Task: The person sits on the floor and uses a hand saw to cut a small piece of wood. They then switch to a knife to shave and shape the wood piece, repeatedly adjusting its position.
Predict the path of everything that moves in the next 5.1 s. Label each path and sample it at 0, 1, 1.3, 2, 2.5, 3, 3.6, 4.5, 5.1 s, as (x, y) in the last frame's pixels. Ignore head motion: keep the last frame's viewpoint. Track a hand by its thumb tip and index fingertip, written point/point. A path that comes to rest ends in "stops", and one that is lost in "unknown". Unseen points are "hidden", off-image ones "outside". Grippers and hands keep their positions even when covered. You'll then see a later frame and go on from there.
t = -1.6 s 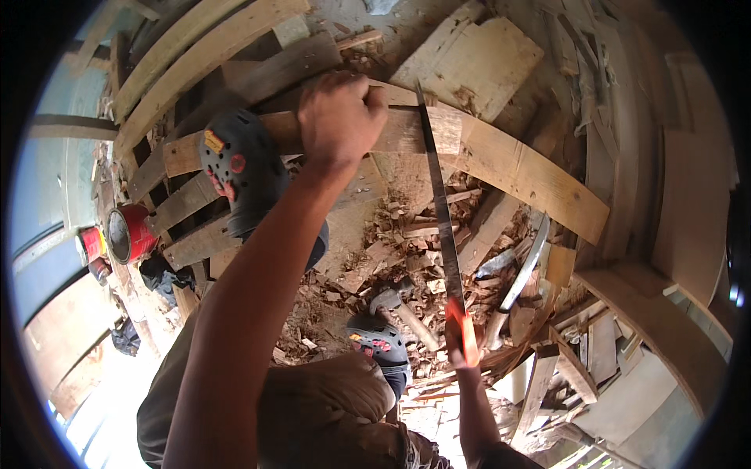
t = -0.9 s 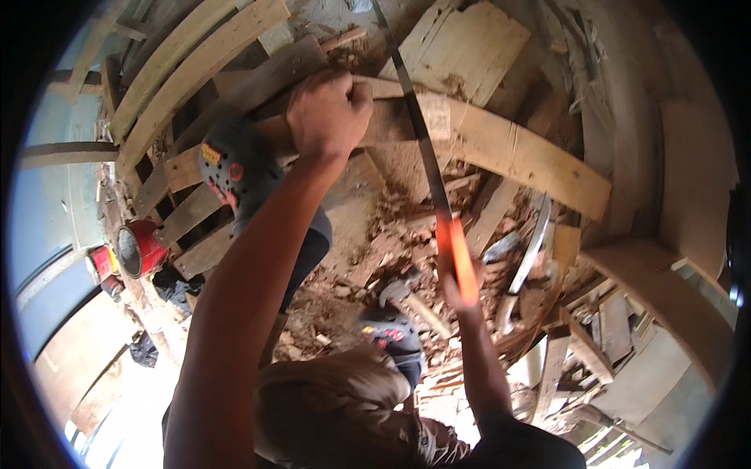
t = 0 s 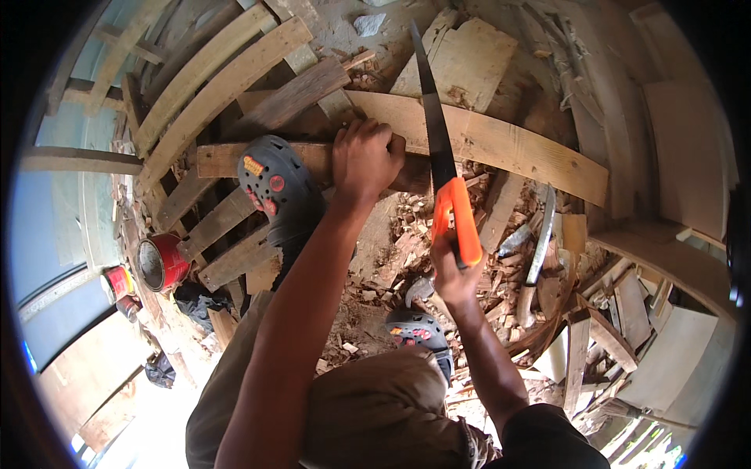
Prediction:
hand saw with orange handle: (442, 158) (514, 90) (450, 185) (447, 228) (455, 195) (453, 129) (469, 218) (457, 132) (585, 226)
short wooden beam: (315, 163) (324, 152) (322, 142) (320, 146) (323, 143) (324, 136) (321, 138) (321, 133) (304, 138)
left hand: (393, 138)/(386, 140) (393, 121)/(384, 126) (390, 100)/(378, 108) (393, 100)/(379, 117) (388, 93)/(379, 112) (391, 97)/(383, 110) (388, 95)/(381, 104) (392, 96)/(387, 103) (399, 148)/(389, 96)
right hand: (440, 245)/(440, 252) (532, 195)/(526, 183) (447, 264)/(453, 261) (448, 291)/(451, 283) (458, 265)/(464, 246) (455, 225)/(462, 214) (455, 229)/(463, 221) (460, 218)/(462, 204) (552, 313)/(552, 309)

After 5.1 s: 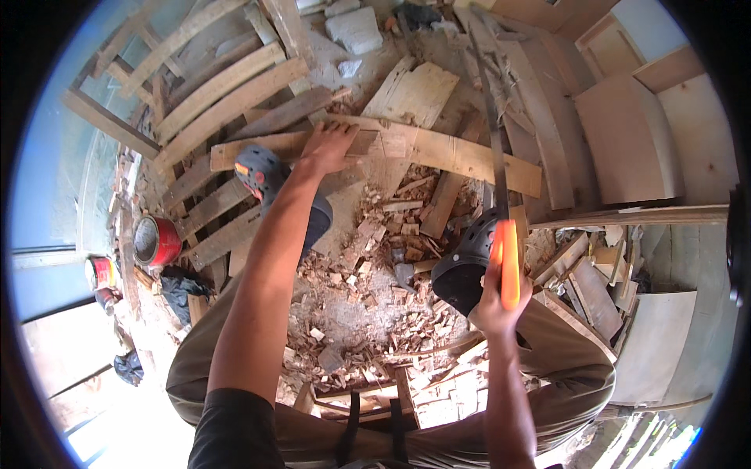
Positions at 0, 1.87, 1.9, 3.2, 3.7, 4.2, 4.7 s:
hand saw with orange handle: (500, 188) (515, 202) stops
short wooden beam: (296, 147) (304, 269) (295, 271) (280, 311) (287, 305) (295, 311) (309, 310)
machete with wooden handle: hidden (483, 238) (479, 235) (268, 315) (270, 302) (275, 303) (304, 306)
left hand: (363, 158)/(358, 121) (318, 268)/(272, 241) (311, 270)/(267, 244) (328, 325)/(264, 294) (335, 328)/(281, 294) (338, 349)/(284, 314) (335, 345)/(281, 308)
right hand: (489, 265)/(489, 263) (463, 274)/(477, 269) (462, 274)/(475, 268) (304, 420)/(308, 400) (305, 408)/(308, 388) (318, 442)/(321, 421) (337, 440)/(336, 428)

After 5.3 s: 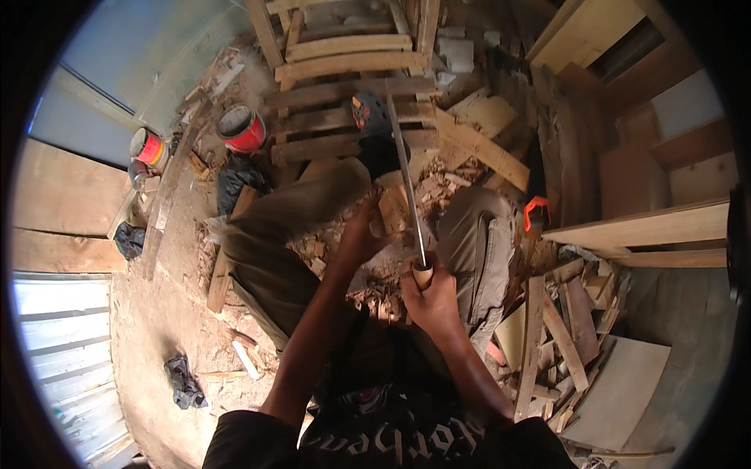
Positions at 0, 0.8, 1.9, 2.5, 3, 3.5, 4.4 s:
machete with wooden handle: (408, 193) (414, 192) (423, 174) (418, 191) (405, 197) (455, 159) (386, 186)
right hand: (412, 270)/(415, 258) (400, 281)/(396, 275) (410, 273)/(415, 256) (405, 275)/(402, 271) (405, 274)/(409, 264) (407, 274)/(414, 259) (395, 280)/(399, 266)

